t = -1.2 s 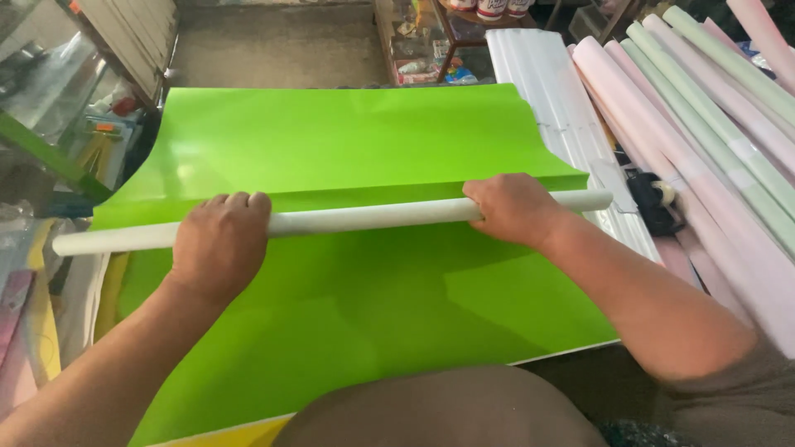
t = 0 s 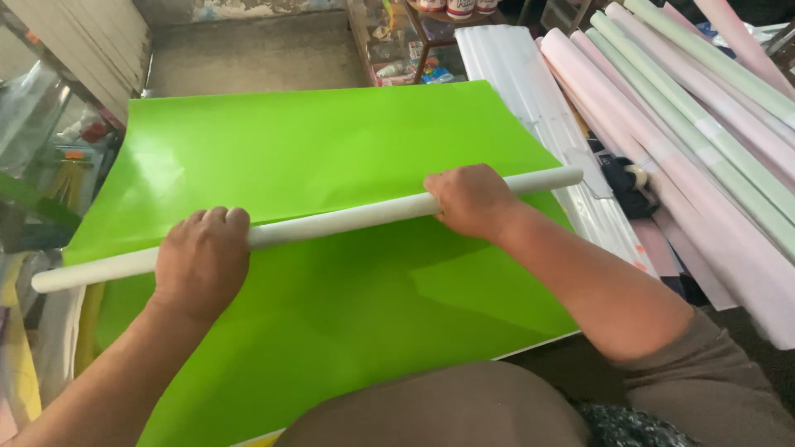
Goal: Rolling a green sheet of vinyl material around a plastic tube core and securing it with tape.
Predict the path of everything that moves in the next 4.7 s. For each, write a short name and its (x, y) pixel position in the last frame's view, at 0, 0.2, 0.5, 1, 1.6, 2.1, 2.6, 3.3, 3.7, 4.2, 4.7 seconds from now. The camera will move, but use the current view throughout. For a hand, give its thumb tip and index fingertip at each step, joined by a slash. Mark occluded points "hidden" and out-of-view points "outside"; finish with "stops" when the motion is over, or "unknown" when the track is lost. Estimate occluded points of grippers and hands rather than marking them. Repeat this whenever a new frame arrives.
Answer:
green vinyl sheet with white-backed roll: (335, 220) (340, 225) (341, 203) (341, 199) (344, 202) (335, 200) (334, 201) (330, 202) (335, 199) (344, 198) (344, 214)
left hand: (238, 239)/(237, 237) (248, 260)/(255, 254) (234, 233)/(236, 236) (234, 250)/(245, 237) (236, 242)/(240, 236) (224, 227)/(221, 225) (227, 234)/(227, 232) (216, 215)/(209, 221) (211, 214)/(217, 223) (233, 230)/(231, 232) (231, 236)/(232, 236)
right hand: (441, 202)/(443, 195) (442, 197)/(443, 189) (445, 183)/(449, 174) (437, 172)/(447, 164) (435, 186)/(448, 174) (441, 187)/(445, 175) (441, 178)/(447, 169) (447, 196)/(449, 183) (448, 185)/(454, 174) (445, 170)/(458, 167) (445, 199)/(457, 190)

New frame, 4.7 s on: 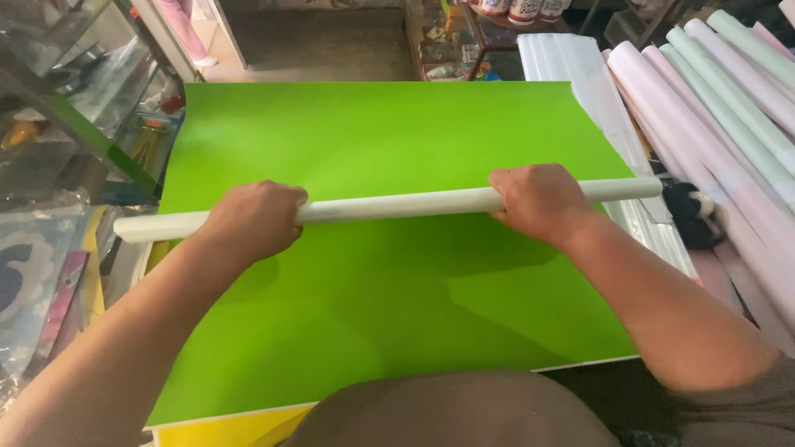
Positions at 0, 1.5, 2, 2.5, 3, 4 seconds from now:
green vinyl sheet with white-backed roll: (395, 205) (394, 233) (393, 237) (393, 243) (389, 254) (396, 262)
left hand: (289, 213)/(290, 214) (301, 239)/(300, 235) (305, 247)/(300, 247) (308, 254)/(302, 249) (310, 264)/(306, 257) (318, 285)/(318, 283)
right hand: (496, 202)/(509, 194) (493, 233)/(500, 224) (490, 237)/(495, 224) (490, 241)/(493, 229) (485, 258)/(488, 244) (487, 256)/(489, 248)

